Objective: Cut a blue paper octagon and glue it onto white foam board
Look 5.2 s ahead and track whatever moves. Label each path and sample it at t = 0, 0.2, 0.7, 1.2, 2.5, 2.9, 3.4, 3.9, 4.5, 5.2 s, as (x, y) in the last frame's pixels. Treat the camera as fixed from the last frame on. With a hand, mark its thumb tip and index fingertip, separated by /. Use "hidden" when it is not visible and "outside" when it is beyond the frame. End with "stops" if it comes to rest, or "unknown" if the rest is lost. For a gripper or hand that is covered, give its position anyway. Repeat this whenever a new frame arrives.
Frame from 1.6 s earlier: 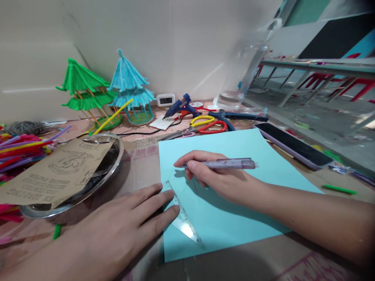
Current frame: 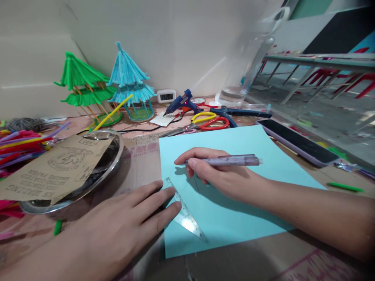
purple mechanical pencil: (222, 162) (222, 162) (221, 163) (221, 162) (210, 166) (209, 167) (208, 167) (211, 165) (207, 168) (217, 173)
left hand: (137, 219)/(180, 207) (135, 218)/(179, 209) (137, 220)/(179, 208) (138, 222)/(179, 207) (141, 236)/(179, 209) (137, 235)/(178, 206) (138, 228)/(179, 208) (137, 224)/(178, 207) (140, 221)/(179, 209) (142, 224)/(179, 208)
right hand: (187, 159)/(175, 164) (187, 160)/(175, 165) (186, 161)/(175, 165) (186, 160)/(175, 165) (181, 174)/(182, 177) (179, 176)/(181, 178) (179, 177)/(181, 178) (179, 174)/(182, 177) (178, 177)/(181, 179) (188, 189)/(194, 190)

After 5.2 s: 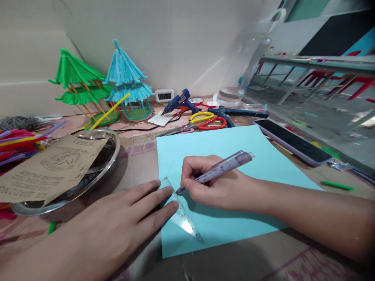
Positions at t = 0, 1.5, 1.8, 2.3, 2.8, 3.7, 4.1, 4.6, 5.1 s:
purple mechanical pencil: (214, 173) (227, 132) (227, 134) (240, 138) (242, 144) (238, 144) (243, 148) (215, 152) (221, 151)
clear triangle ruler: (178, 213) (166, 269) (171, 258) (159, 225) (159, 230) (147, 204) (158, 227) (163, 224) (175, 221)
light blue paper sheet: (226, 187) (229, 180) (233, 177) (250, 207) (252, 209) (244, 203) (255, 207) (247, 212) (247, 212)
left hand: (139, 224)/(176, 208) (164, 238)/(167, 220) (163, 239)/(169, 222) (159, 219)/(169, 197) (162, 231)/(172, 206) (160, 212)/(156, 166) (161, 209)/(162, 175) (162, 214)/(161, 195) (160, 223)/(170, 210)
right hand: (185, 189)/(191, 190) (211, 137)/(214, 128) (214, 140)/(217, 131) (231, 147)/(231, 141) (235, 151)/(237, 147) (229, 155)/(233, 147) (233, 160)/(237, 151) (193, 136)/(182, 155) (198, 141)/(184, 158)

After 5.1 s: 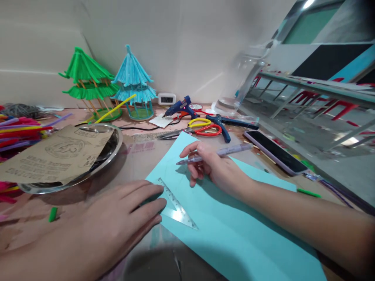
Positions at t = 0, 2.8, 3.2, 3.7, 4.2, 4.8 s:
purple mechanical pencil: (214, 155) (327, 75) (245, 134) (292, 104) (334, 83) (349, 76)
clear triangle ruler: (172, 208) (154, 171) (140, 148) (133, 151) (133, 151) (138, 175)
light blue paper sheet: (229, 208) (343, 138) (263, 197) (271, 177) (295, 151) (297, 148)
left hand: (157, 213)/(165, 203) outside (151, 172)/(154, 165) (174, 170)/(180, 159) (175, 168)/(173, 165) (189, 209)/(187, 172)
right hand: (196, 144)/(182, 158) (289, 79)/(299, 76) (228, 141)/(230, 130) (261, 112)/(269, 102) (291, 95)/(303, 78) (303, 85)/(317, 67)

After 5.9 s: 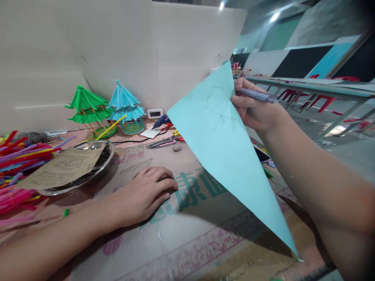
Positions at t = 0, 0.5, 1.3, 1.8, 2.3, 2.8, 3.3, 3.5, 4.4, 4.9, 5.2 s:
purple mechanical pencil: (255, 95) (258, 93) (262, 89) (262, 89) (202, 140) (178, 145) (189, 151) (185, 143) (178, 162) (179, 165) (178, 158)
clear triangle ruler: (132, 167) (132, 167) (132, 167) (132, 167) (133, 160) (157, 185) (150, 190) (151, 190) (153, 198) (153, 195) (153, 193)
light blue paper sheet: (226, 148) (230, 148) (226, 139) (223, 139) (224, 185) (201, 186) (208, 200) (201, 198) stops
left hand: (170, 192)/(178, 191) (164, 188)/(157, 187) (174, 173)/(175, 178) (196, 229)/(208, 234) (133, 176)/(145, 167) (131, 190)/(152, 179) (119, 197)/(152, 193) (124, 199)/(153, 195) (127, 212)/(153, 200) (129, 208)/(156, 197) (133, 202)/(157, 198)
right hand: (227, 99)/(239, 89) (233, 100)/(242, 87) (236, 98)/(246, 85) (235, 96)/(248, 84) (195, 145)/(194, 139) (174, 149)/(172, 143) (180, 155)/(183, 149) (174, 145)/(181, 142) (156, 164)/(157, 163) (157, 171)/(155, 168) (155, 167)/(159, 169)

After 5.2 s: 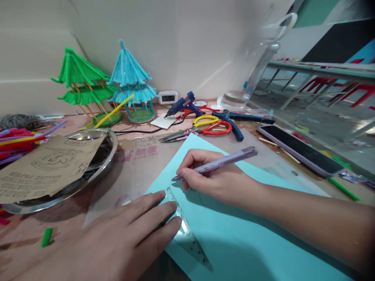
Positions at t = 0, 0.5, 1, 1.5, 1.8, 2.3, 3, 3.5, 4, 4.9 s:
purple mechanical pencil: (216, 164) (217, 164) (216, 165) (215, 165) (215, 165) (215, 165) (215, 164) (226, 148) (226, 147) (217, 165)
left hand: (144, 230)/(179, 222) (154, 227)/(179, 220) (147, 230)/(177, 224) (145, 231)/(178, 221) (146, 230)/(179, 220) (147, 234)/(182, 221) (143, 236)/(181, 221) stops
right hand: (178, 174)/(183, 178) (178, 174)/(182, 179) (179, 174)/(182, 179) (179, 175)/(182, 179) (178, 175)/(181, 180) (178, 174)/(180, 178) (178, 173)/(181, 177) (187, 154)/(192, 160) (189, 152)/(193, 159) (182, 177)/(183, 180)

